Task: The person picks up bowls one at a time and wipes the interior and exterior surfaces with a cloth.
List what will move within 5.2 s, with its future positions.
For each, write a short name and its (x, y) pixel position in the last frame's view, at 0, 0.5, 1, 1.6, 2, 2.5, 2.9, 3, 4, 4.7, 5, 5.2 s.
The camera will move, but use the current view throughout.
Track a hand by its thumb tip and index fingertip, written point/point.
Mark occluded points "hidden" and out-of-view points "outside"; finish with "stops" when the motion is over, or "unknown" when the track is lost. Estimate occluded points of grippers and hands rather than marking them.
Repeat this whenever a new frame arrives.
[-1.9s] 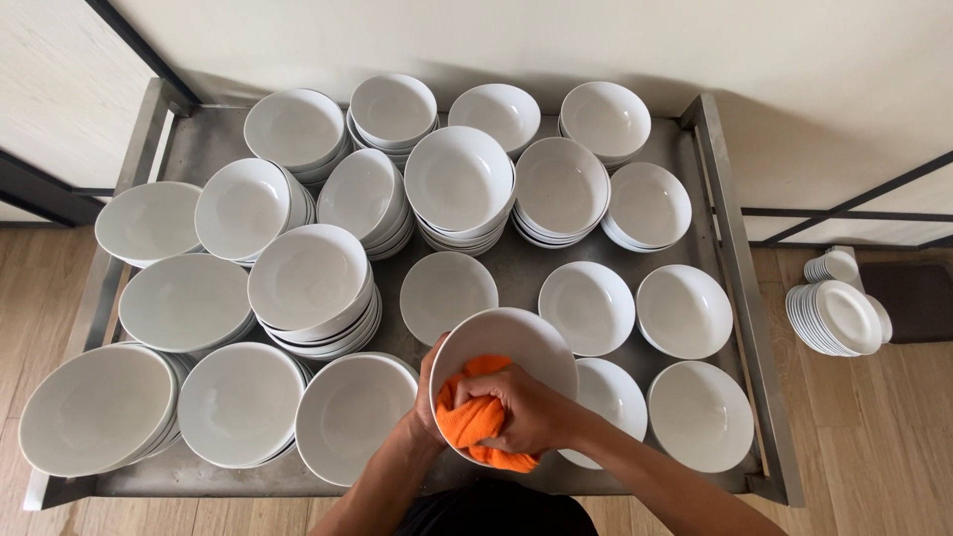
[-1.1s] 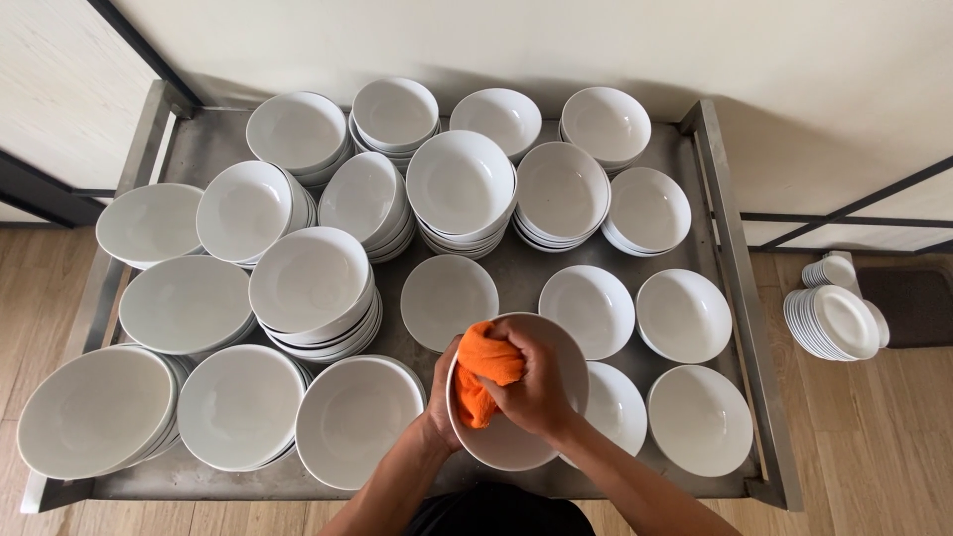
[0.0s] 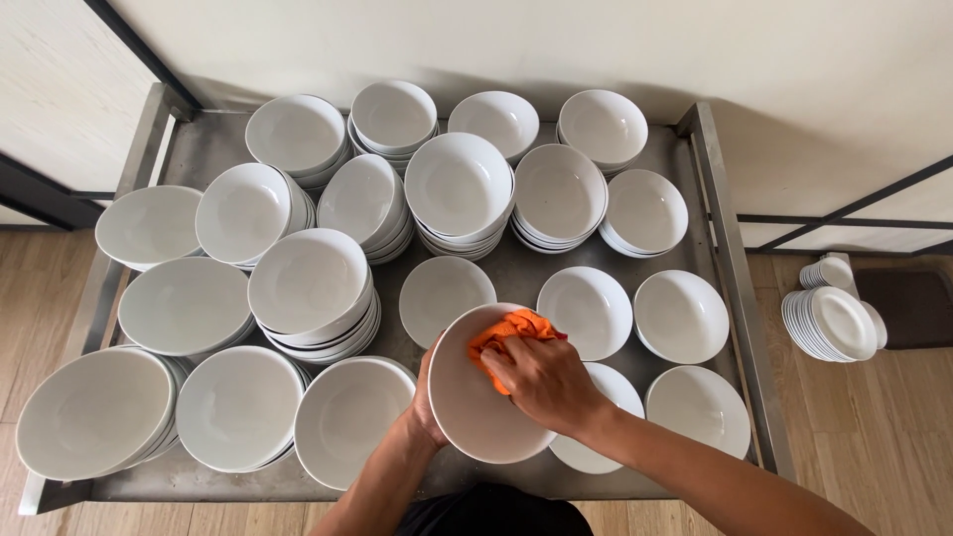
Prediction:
white ceramic bowl: (496, 383) (505, 389) (503, 385) (503, 383) (509, 384) (514, 390) (514, 392) (513, 390) (515, 398) (502, 380) stops
orange cloth: (509, 339) (501, 333) (508, 394) (466, 395) (477, 350) (468, 417) (532, 459) (533, 446) (509, 338) (496, 417) (462, 407) (469, 388)
left hand: (463, 335)/(476, 358) (467, 333)/(483, 356) (464, 326)/(481, 351) (464, 332)/(483, 356) (470, 334)/(491, 358) (471, 336)/(493, 360) (473, 332)/(497, 358) (472, 331)/(496, 357) (474, 330)/(502, 356) (461, 314)/(490, 341) stops
right hand: (511, 361)/(492, 360) (495, 342)/(485, 346) (521, 415)/(507, 399) (457, 401)/(451, 365) (474, 348)/(479, 324) (466, 434)/(450, 407) (528, 466)/(511, 465) (546, 445)/(529, 450) (481, 358)/(486, 366) (503, 442)/(480, 427) (468, 422)/(442, 395) (474, 382)/(451, 361)

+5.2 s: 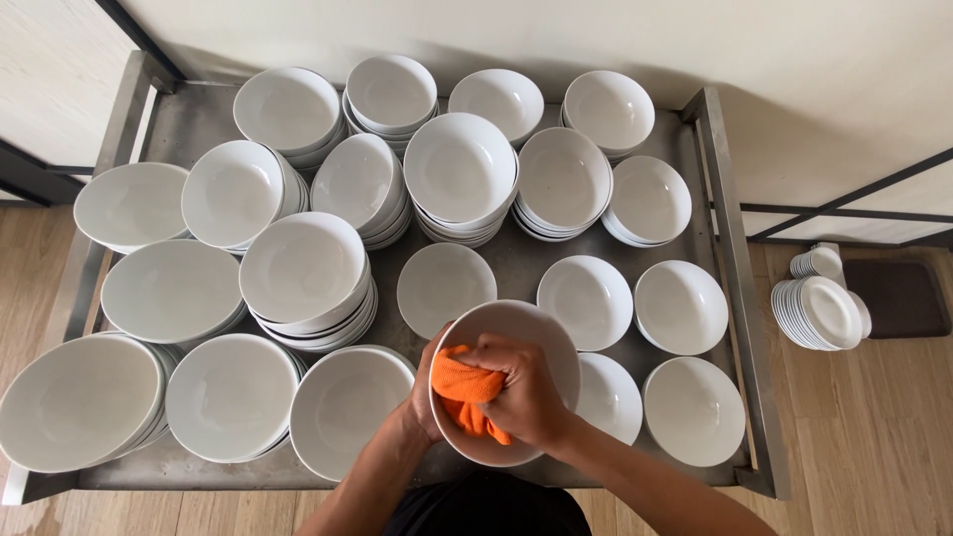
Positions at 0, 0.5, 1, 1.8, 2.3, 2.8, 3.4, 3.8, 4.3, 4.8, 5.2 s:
white ceramic bowl: (505, 383) (505, 381) (502, 387) (503, 396) (500, 384) (484, 372) (462, 339) (460, 336) (479, 360) (489, 356) (494, 348)
orange cloth: (468, 390) (467, 393) (513, 421) (525, 330) (596, 351) (491, 414) (498, 378) (473, 393) (498, 406) (534, 421) (541, 378)
left hand: (459, 315)/(490, 343) (462, 315)/(494, 345) (461, 314)/(495, 345) (464, 319)/(500, 351) (462, 310)/(499, 343) (443, 323)/(482, 342) (426, 323)/(443, 292) (405, 311)/(447, 319) (429, 337)/(462, 323) (486, 391)/(471, 322) (498, 411)/(486, 341)
right hand: (473, 384)/(449, 363) (460, 398)/(446, 359) (528, 435)/(499, 435) (473, 349)/(491, 359) (519, 357)/(527, 373) (472, 414)/(456, 406) (493, 347)/(479, 317) (480, 419)/(455, 379) (492, 416)/(478, 379) (538, 341)/(517, 335) (546, 309)/(518, 301)

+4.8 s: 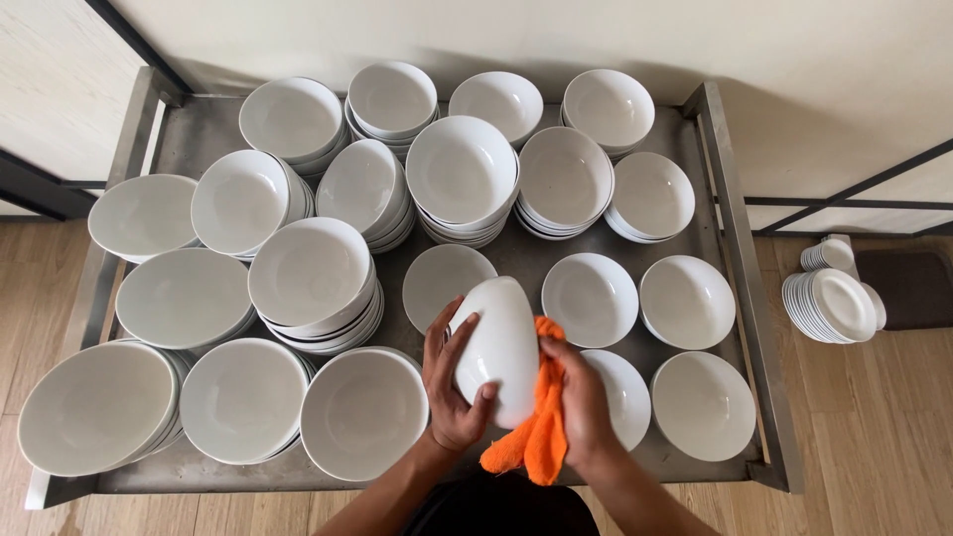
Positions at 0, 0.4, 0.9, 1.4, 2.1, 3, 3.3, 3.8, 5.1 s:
white ceramic bowl: (494, 351) (499, 343) (475, 331) (480, 346) (520, 350) (498, 330) (489, 328) (498, 345) (496, 341)
orange cloth: (541, 415) (546, 372) (504, 374) (513, 377) (596, 326) (559, 300) (505, 320) (520, 300) (493, 323)
left hand: (491, 385)/(475, 318) (503, 405)/(491, 335) (440, 318)/(456, 290) (433, 322)/(480, 322) (445, 330)/(463, 340) (446, 328)/(483, 352) (446, 327)/(459, 369) (469, 347)/(468, 387) (474, 347)/(482, 389)
right hand: (543, 335)/(522, 331) (550, 303)/(522, 296) (498, 384)/(507, 331) (484, 393)/(516, 353) (593, 292)/(580, 304) (560, 300)/(544, 297) (485, 366)/(500, 288) (517, 299)/(537, 239) (487, 344)/(475, 289)

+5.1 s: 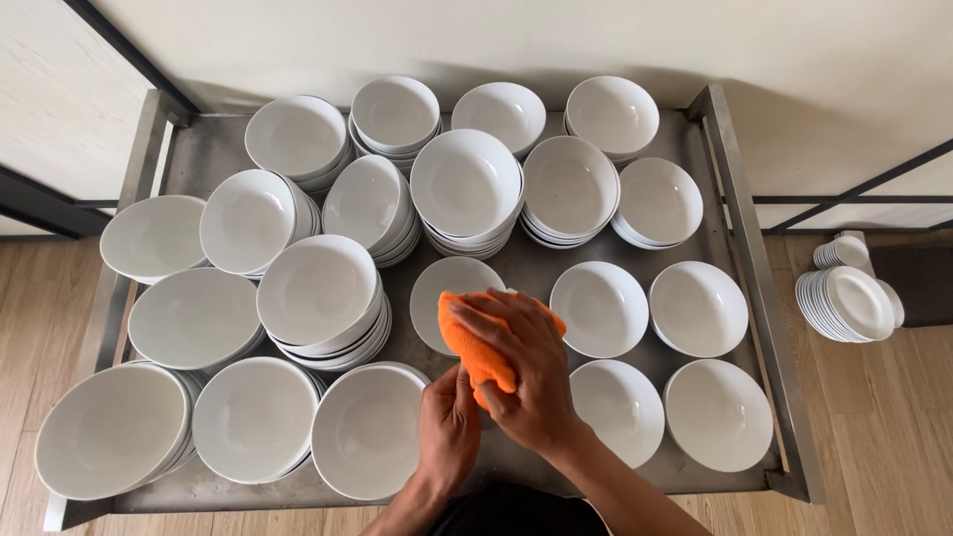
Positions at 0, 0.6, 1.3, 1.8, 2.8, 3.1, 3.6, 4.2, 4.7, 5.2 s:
white ceramic bowl: (491, 354) (498, 378) (470, 365) (465, 367) (481, 377) (485, 379) (470, 356) (459, 340) (466, 332) (473, 359)
orange cloth: (484, 339) (527, 312) (539, 331) (530, 368) (486, 318) (509, 309) (534, 326) (530, 376) (480, 378) (472, 330)
left hand: (469, 361)/(479, 402) (448, 380)/(463, 421) (395, 339)/(438, 326) (399, 352)/(439, 335) (443, 360)/(443, 417) (427, 366)/(440, 425) (406, 326)/(445, 352) (391, 331)/(424, 320) (402, 332)/(461, 358) (433, 348)/(464, 391)
right hand: (479, 360)/(465, 306) (517, 278)/(512, 286) (544, 301)/(521, 299) (530, 380)/(542, 338) (481, 276)/(454, 271) (509, 265)/(510, 287) (528, 295)/(517, 296) (520, 378)/(528, 345) (484, 427)/(455, 369) (472, 310)/(445, 278)

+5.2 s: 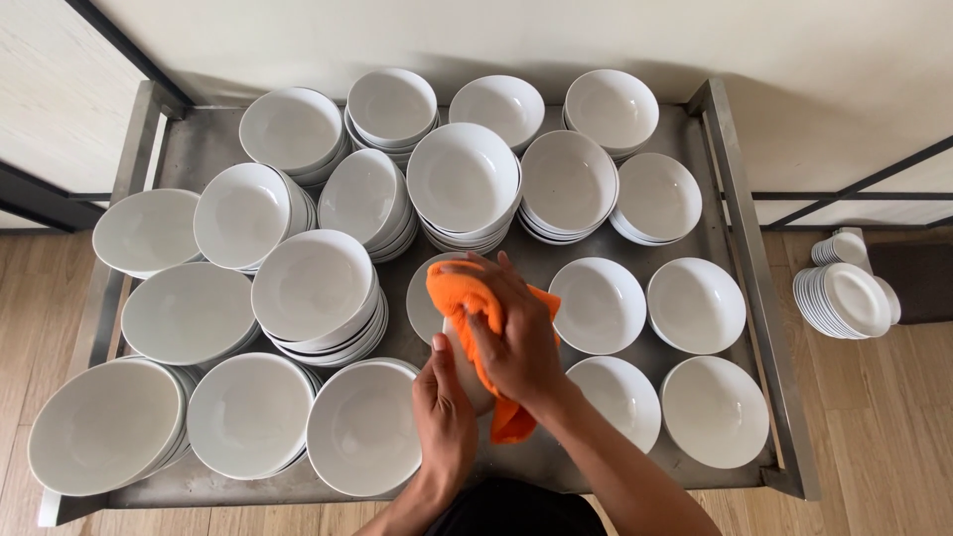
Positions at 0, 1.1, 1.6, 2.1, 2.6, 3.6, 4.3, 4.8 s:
white ceramic bowl: (476, 350) (494, 362) (492, 371) (483, 371) (467, 331) (502, 351) (504, 389) (496, 379)
orange cloth: (476, 320) (496, 332) (511, 300) (557, 329) (536, 414) (592, 371) (517, 353) (566, 328)
left hand: (436, 339)/(467, 382) (463, 357)/(471, 397) (438, 374)/(442, 427) (408, 376)/(426, 397) (374, 355)/(417, 329) (433, 312)/(422, 378) (494, 349)/(456, 392) (440, 326)/(418, 388)
right hand: (476, 299)/(449, 267) (491, 377)/(460, 328) (501, 277)/(487, 280) (531, 286)/(546, 282) (478, 354)/(479, 322) (539, 348)/(534, 295) (503, 318)/(512, 337) (556, 271)/(566, 290)

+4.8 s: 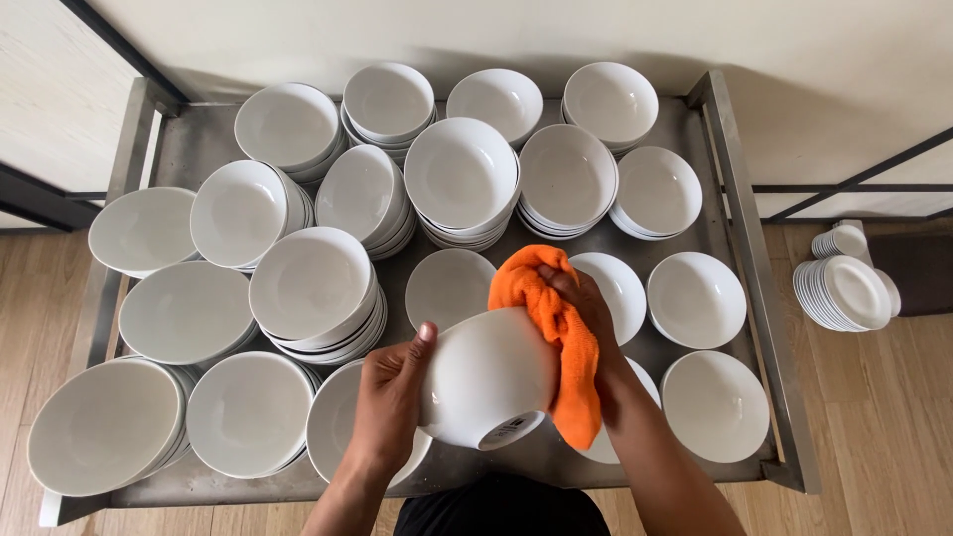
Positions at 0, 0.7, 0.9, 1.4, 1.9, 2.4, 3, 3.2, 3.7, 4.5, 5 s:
white ceramic bowl: (485, 378) (467, 330) (467, 330) (474, 355) (454, 340) (452, 340) (460, 342) (465, 342) (462, 345) (475, 347) (488, 370)
orange cloth: (557, 326) (553, 351) (543, 375) (541, 401) (531, 346) (517, 362) (546, 357) (543, 341) (526, 377) (498, 343) (528, 338)
left hand: (429, 326)/(407, 388) (375, 301)/(425, 291) (376, 300)/(436, 290) (428, 326)/(458, 313) (433, 327)/(444, 312) (438, 330)/(443, 314) (447, 336)/(455, 322) (453, 337)/(459, 323) (458, 339)/(464, 332) (450, 344)/(486, 353) (472, 368)/(490, 396)
right hand: (547, 269)/(557, 288) (552, 300)/(562, 309) (548, 316)/(554, 326) (558, 339)/(558, 346) (531, 333)/(533, 309) (523, 365)/(499, 325) (544, 356)/(530, 330) (538, 334)/(530, 308) (532, 385)/(502, 342) (503, 362)/(480, 315) (505, 279)/(482, 259)

